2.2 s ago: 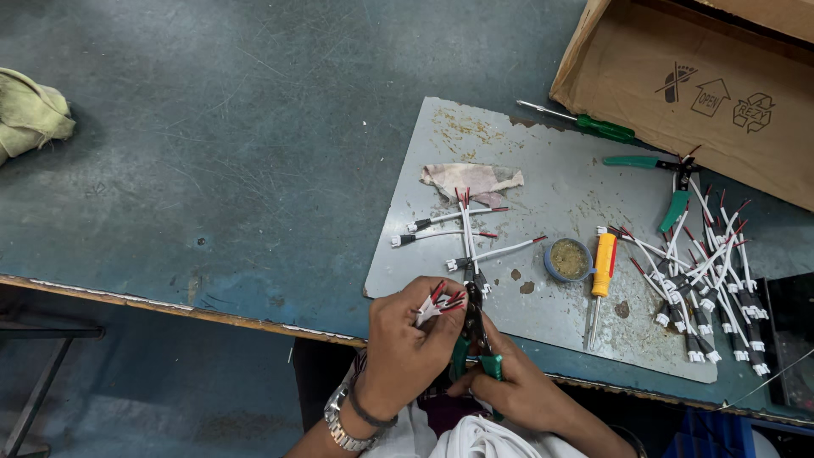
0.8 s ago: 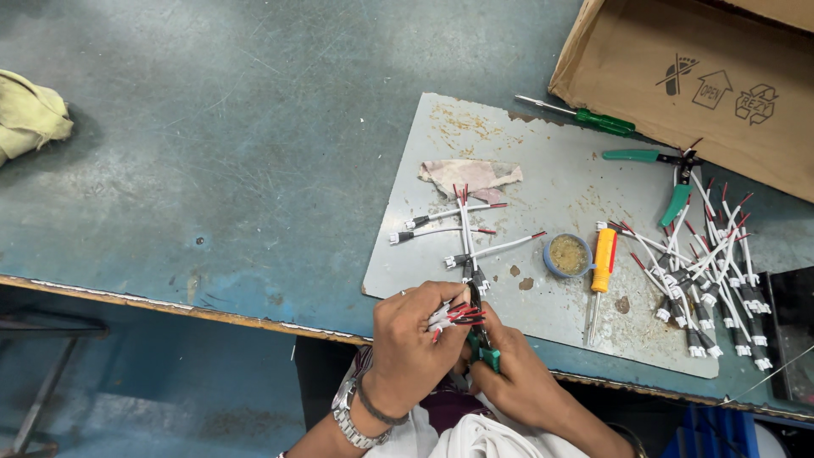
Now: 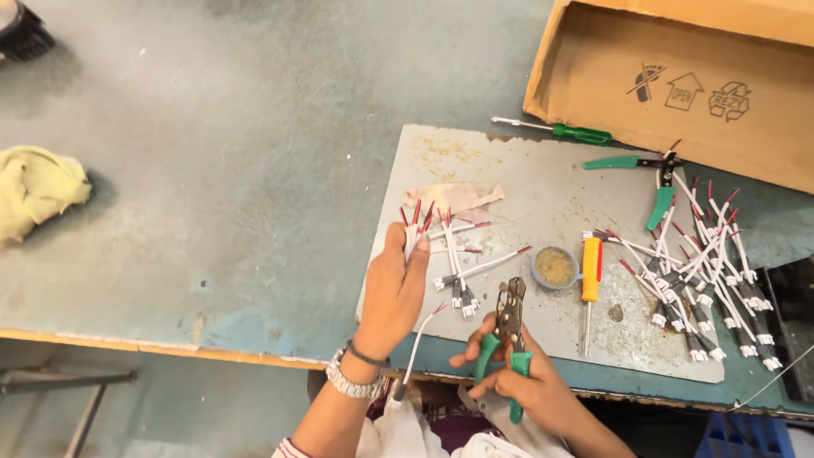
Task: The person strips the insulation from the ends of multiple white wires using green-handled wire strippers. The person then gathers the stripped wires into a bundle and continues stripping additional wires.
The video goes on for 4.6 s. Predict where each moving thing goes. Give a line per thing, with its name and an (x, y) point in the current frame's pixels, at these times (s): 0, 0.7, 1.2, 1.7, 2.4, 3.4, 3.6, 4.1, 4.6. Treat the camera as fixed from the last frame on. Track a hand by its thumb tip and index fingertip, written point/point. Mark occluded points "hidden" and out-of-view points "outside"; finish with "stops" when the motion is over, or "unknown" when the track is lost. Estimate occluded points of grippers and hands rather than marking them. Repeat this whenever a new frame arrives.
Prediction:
green-handled wire stripper: (507, 341) (452, 329) (484, 364) (495, 372) (539, 382) (488, 379) stops
bundle of white wires: (413, 237) (351, 416) (390, 350) (412, 337) (420, 346) (418, 352) (421, 346) (421, 341) (419, 339)
left hand: (423, 239)/(413, 243) (380, 416)/(373, 421) (433, 348)/(450, 349) (458, 338)/(465, 338) (459, 355)/(450, 360) (466, 343)/(471, 344) stops
right hand: (498, 378)/(480, 327) (448, 354)/(435, 329) (482, 400)/(461, 351) (493, 408)/(471, 356) (511, 405)/(508, 367) (494, 424)/(477, 341) (498, 426)/(478, 342) (489, 413)/(472, 330) (492, 414)/(463, 349)

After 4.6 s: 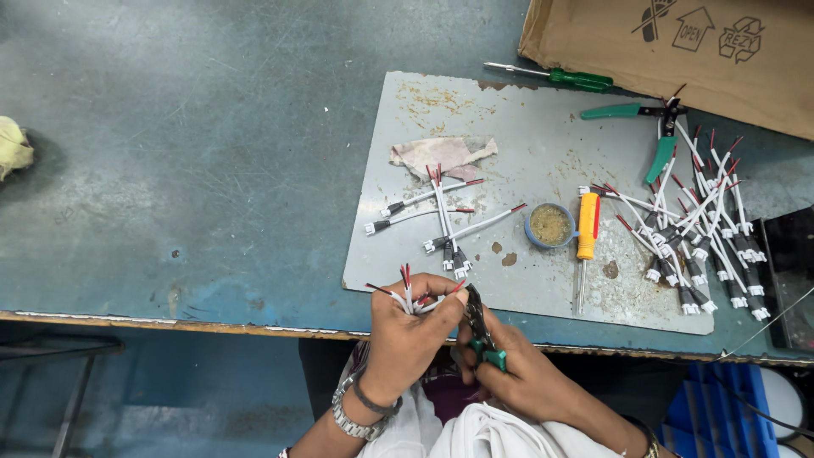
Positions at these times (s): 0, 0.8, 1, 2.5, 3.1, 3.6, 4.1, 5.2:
green-handled wire stripper: (480, 333) (478, 338) (479, 338) (480, 335) (487, 326) (498, 322) (498, 314) (491, 328)
bundle of white wires: (410, 302) (417, 308) (428, 315) (430, 310) (410, 246) (339, 100) (402, 253) (422, 316)
left hand: (461, 298)/(465, 301) (460, 305)/(465, 299) (462, 308)/(467, 291) (463, 299)/(465, 302) (437, 237)/(446, 243) (367, 80)/(381, 64) (426, 242)/(425, 247) (471, 292)/(469, 288)
right hand: (484, 370)/(455, 308) (485, 381)/(454, 318) (486, 380)/(460, 309) (486, 371)/(451, 297) (482, 366)/(461, 324) (491, 361)/(473, 314) (489, 351)/(470, 306) (487, 371)/(472, 293)

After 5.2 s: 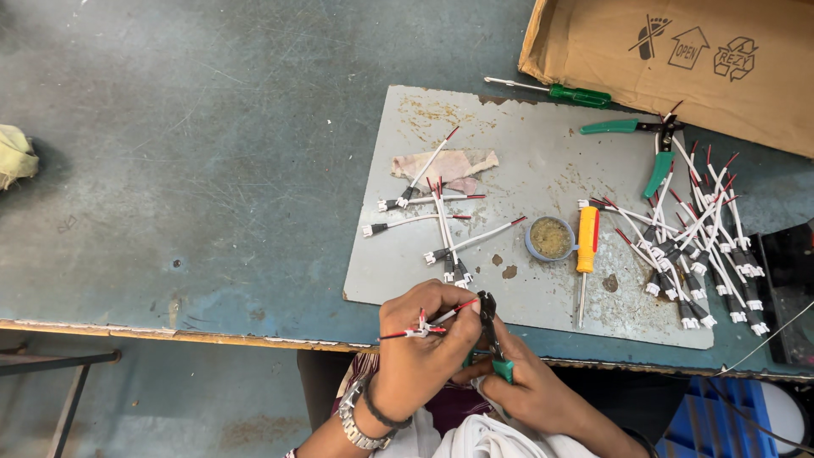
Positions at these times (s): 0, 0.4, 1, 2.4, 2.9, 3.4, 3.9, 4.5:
bundle of white wires: (422, 329) (434, 336) (411, 307) (434, 315) (434, 312) (443, 313) (413, 301) (417, 266)
left hand: (471, 306)/(469, 302) (475, 305)/(472, 302) (474, 306)/(476, 305) (474, 308)/(469, 305) (474, 308)/(469, 302) (470, 317)/(466, 308) (465, 300)/(459, 307) (448, 258)/(458, 269)
right hand: (487, 384)/(472, 306) (488, 372)/(477, 295) (483, 384)/(465, 345) (496, 395)/(472, 311) (498, 399)/(470, 315) (491, 388)/(469, 310) (504, 383)/(468, 321) (497, 377)/(470, 319)

